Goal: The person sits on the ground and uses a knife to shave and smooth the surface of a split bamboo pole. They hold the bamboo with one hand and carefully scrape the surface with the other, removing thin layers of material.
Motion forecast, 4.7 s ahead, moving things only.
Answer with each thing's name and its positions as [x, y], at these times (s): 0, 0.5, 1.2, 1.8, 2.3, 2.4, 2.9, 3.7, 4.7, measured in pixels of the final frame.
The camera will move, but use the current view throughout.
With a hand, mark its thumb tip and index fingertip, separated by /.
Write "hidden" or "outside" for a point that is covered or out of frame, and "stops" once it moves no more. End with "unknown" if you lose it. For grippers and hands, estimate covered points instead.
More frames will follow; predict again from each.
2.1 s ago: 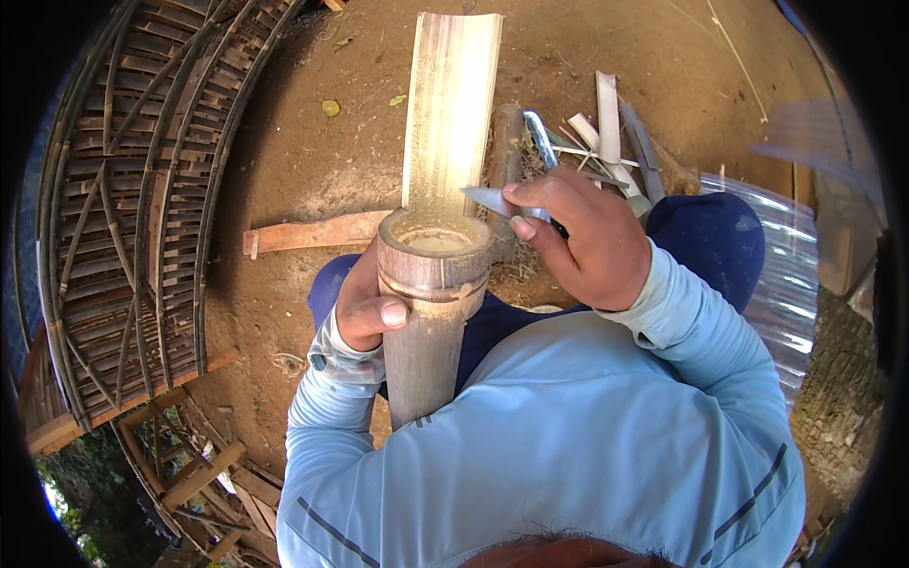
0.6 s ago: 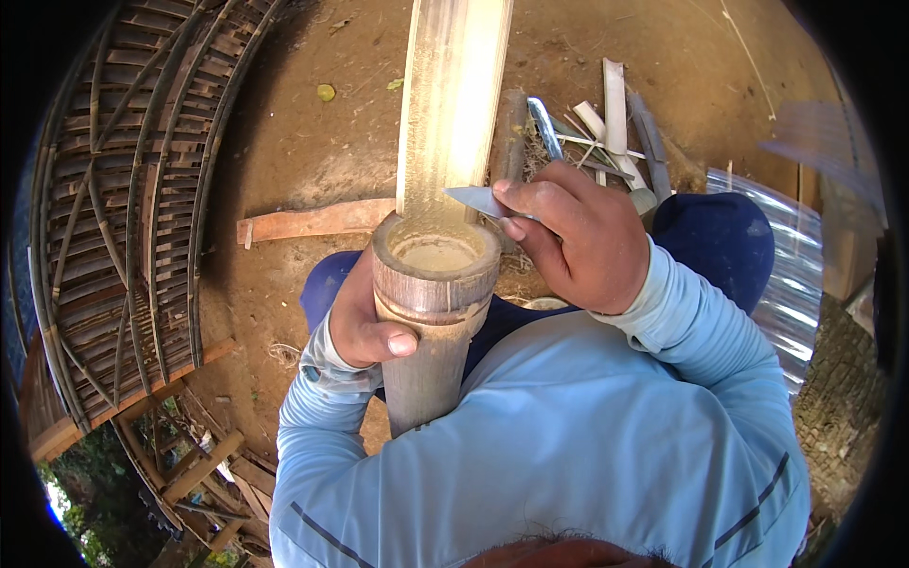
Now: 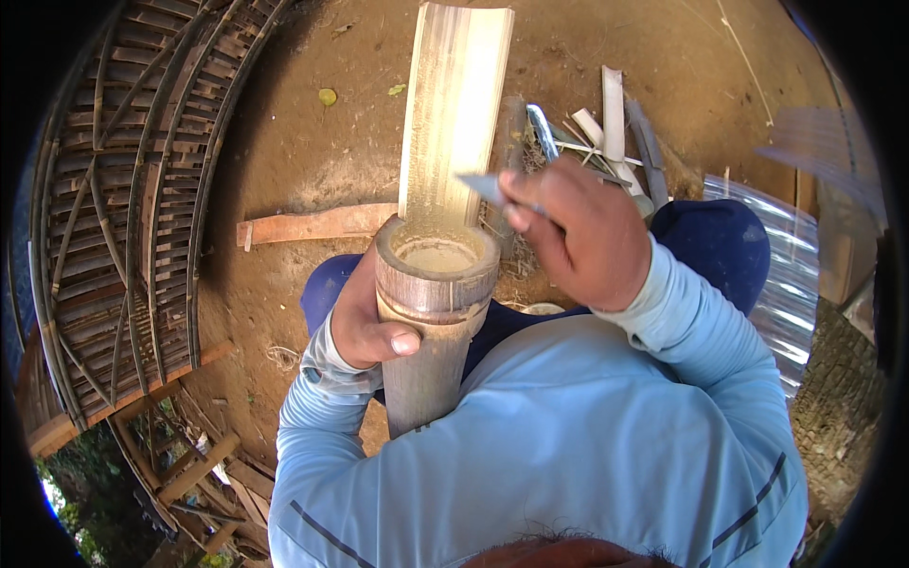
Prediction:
bamboo pole with split end: [436, 287] [437, 283] [435, 280] [432, 270] [432, 268] [433, 268] [421, 288] stops
small black-handled knife: [507, 195] [503, 191] [506, 133] [515, 51] [566, 9] [588, 28] [508, 220] [497, 223] [531, 57]
left hand: [424, 340]/[436, 220] [425, 339]/[433, 216] [422, 339]/[434, 219] [418, 331]/[430, 218] [415, 324]/[443, 219] [410, 326]/[447, 225] [386, 330]/[437, 232] [393, 336]/[439, 232] [399, 343]/[443, 232]
right hand: [517, 216]/[511, 191] [513, 205]/[509, 182] [515, 150]/[513, 126] [523, 64]/[525, 47] [582, 9]/[579, 8] [599, 41]/[590, 42] [518, 239]/[521, 214] [517, 235]/[513, 206] [544, 73]/[547, 56]

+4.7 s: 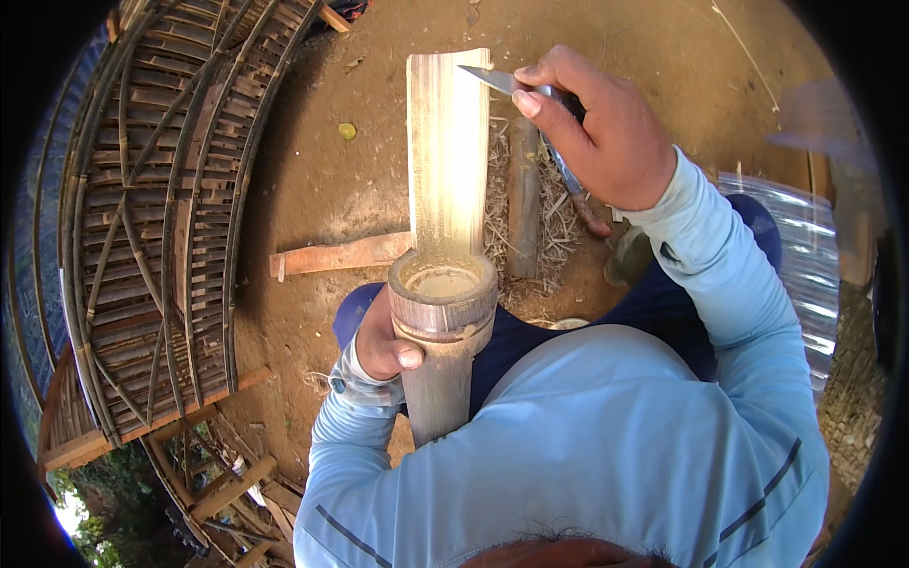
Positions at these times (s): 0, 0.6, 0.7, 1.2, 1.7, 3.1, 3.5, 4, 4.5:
small black-handled knife: [514, 87] [512, 94] [505, 73] [555, 87] [519, 231] [515, 126] [515, 187] [507, 201] [512, 90]
left hand: [418, 357]/[459, 256] [420, 356]/[461, 258] [420, 356]/[461, 259] [401, 348]/[453, 258] [396, 349]/[444, 258] [402, 353]/[452, 256] [409, 349]/[452, 254] [414, 355]/[446, 249] [415, 356]/[447, 249]
right hand: [527, 100]/[529, 83] [520, 110]/[525, 93] [515, 78]/[517, 66] [560, 94]/[554, 100] [528, 247]/[531, 223] [520, 146]/[539, 129] [521, 206]/[540, 186] [513, 218]/[531, 198] [517, 112]/[536, 97]

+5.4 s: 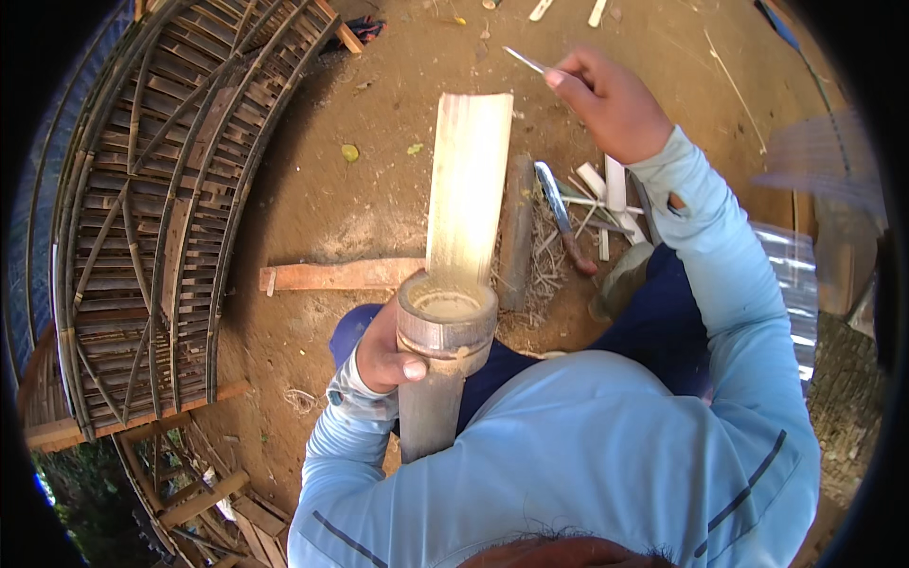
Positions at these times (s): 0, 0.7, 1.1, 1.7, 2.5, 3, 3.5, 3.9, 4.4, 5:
bamboo pole with split end: [446, 329] [456, 311] [463, 306] [492, 282] [526, 279] [526, 279] [526, 281] [485, 318] [459, 335] [472, 346]
small black-handled knife: [541, 70] [561, 67] [580, 76] [558, 106] [575, 90] [570, 103] [569, 105] [568, 136] [570, 192] [571, 218]
left hand: [424, 374]/[456, 277] [435, 347]/[472, 274] [443, 305]/[486, 242] [438, 296]/[499, 234] [464, 292]/[487, 226] [461, 294]/[483, 227] [463, 296]/[483, 232] [441, 296]/[468, 237] [394, 280]/[493, 249] [405, 336]/[524, 287]
right hand: [543, 77]/[554, 79] [526, 73]/[543, 94] [543, 72]/[532, 49] [513, 92]/[499, 67] [535, 94]/[525, 66] [536, 106]/[528, 88] [544, 104]/[534, 108] [551, 131]/[535, 145] [578, 179]/[559, 171] [584, 220]/[562, 197]

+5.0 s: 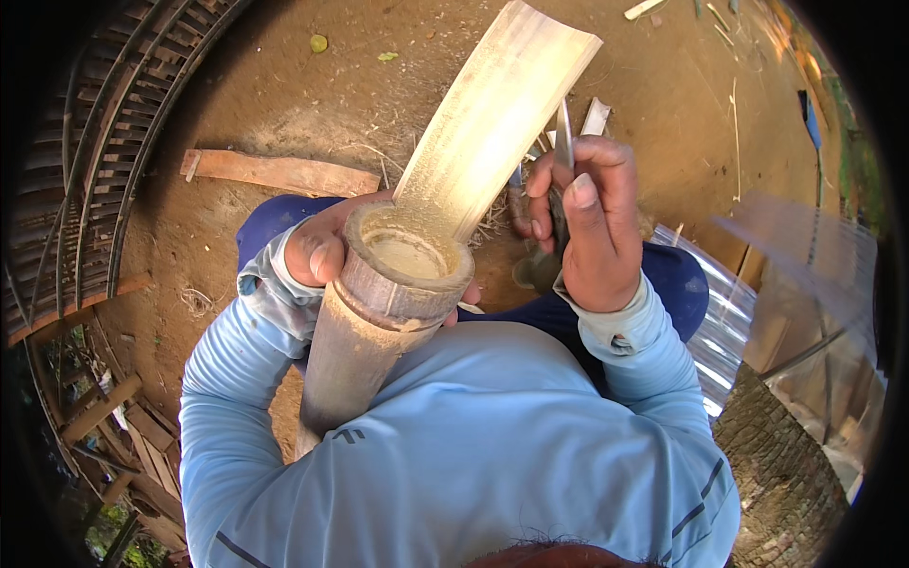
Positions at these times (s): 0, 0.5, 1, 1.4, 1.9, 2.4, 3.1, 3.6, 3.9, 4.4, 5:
bamboo pole with split end: [398, 288] [371, 278] [394, 266] [393, 265] [392, 264] [389, 268] [385, 263] [381, 259] [381, 258] [384, 265] [381, 271]
small black-handled knife: [562, 173] [569, 194] [534, 186] [476, 208] [463, 203] [449, 213] [444, 208] [443, 207] [443, 207] [451, 205] [458, 185]
left hand: [316, 261]/[473, 231] [297, 280]/[427, 198] [330, 300]/[434, 195] [351, 312]/[425, 190] [355, 309]/[409, 190] [357, 316]/[411, 197] [344, 308]/[405, 196] [337, 302]/[398, 200] [337, 301]/[400, 199] [340, 308]/[405, 203] [342, 313]/[410, 194]
right hand: [580, 181]/[559, 146] [616, 159]/[555, 120] [530, 218]/[518, 159] [487, 229]/[477, 194] [469, 224]/[463, 193] [460, 237]/[454, 203] [454, 232]/[450, 198] [455, 233]/[449, 199] [459, 230]/[453, 196] [461, 230]/[455, 195] [468, 214]/[463, 178]

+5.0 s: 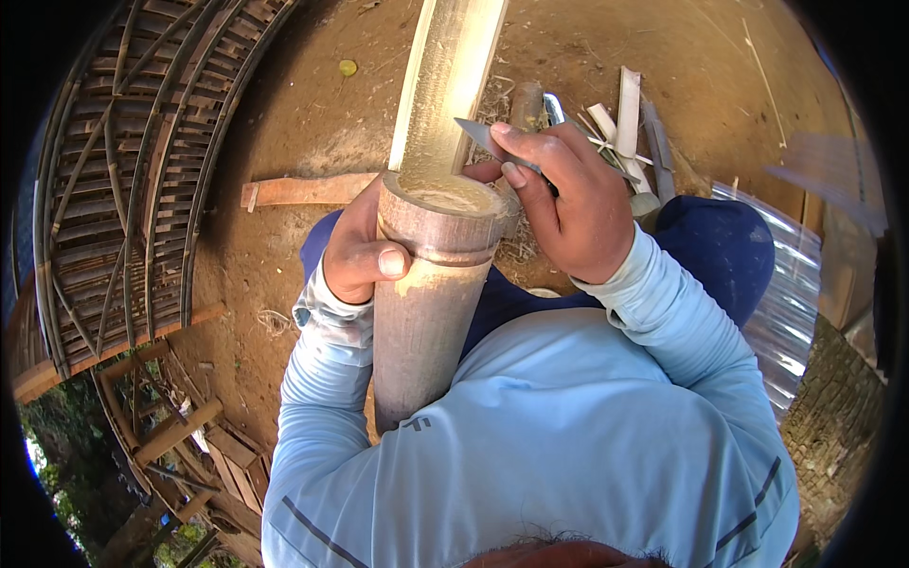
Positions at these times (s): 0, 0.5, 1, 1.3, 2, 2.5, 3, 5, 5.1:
bamboo pole with split end: [439, 230] [438, 231] [437, 231] [436, 232] [422, 245] stops
small black-handled knife: [497, 145] [487, 145] [490, 127] [490, 118] [538, 79] outside [588, 62] [469, 160] [469, 160]
thin bamboo sliver: hidden hidden hidden hidden [477, 74] outside hidden hidden hidden
left hand: [401, 261]/[457, 165] [406, 266]/[456, 164] [417, 271]/[466, 170] [411, 270]/[454, 168] [391, 283]/[458, 187] [388, 269]/[444, 182] [392, 275]/[443, 176] [391, 284]/[430, 162] [391, 284]/[429, 162]
right hand: [514, 172]/[499, 135] [510, 174]/[490, 138] [508, 153]/[494, 121] [508, 139]/[494, 110] [489, 116]/[487, 38] outside [591, 72]/[591, 52] [470, 175]/[480, 155] [469, 175]/[480, 155]

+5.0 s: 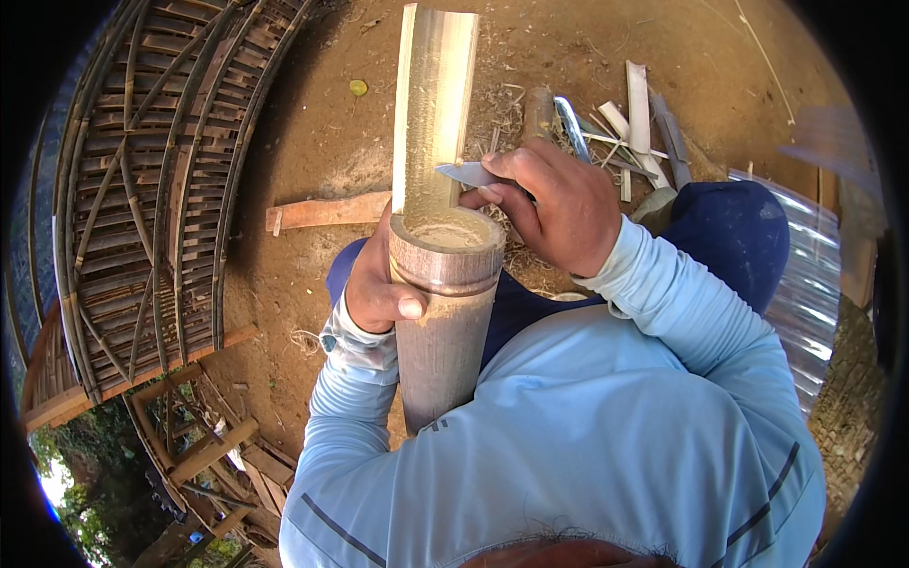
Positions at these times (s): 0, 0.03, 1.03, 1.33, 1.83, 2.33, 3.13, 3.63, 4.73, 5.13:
small black-handled knife: [489, 176] [489, 176] [482, 184] [477, 175] [474, 185] [474, 176] [480, 178] [474, 171] [472, 150] [467, 187]
right hand: [491, 192]/[499, 171] [490, 191]/[498, 170] [488, 200]/[492, 178] [483, 193]/[489, 173] [482, 199]/[485, 180] [479, 190]/[482, 169] [496, 192]/[488, 165] [481, 175]/[484, 157] [485, 146]/[493, 129] [479, 192]/[481, 171]

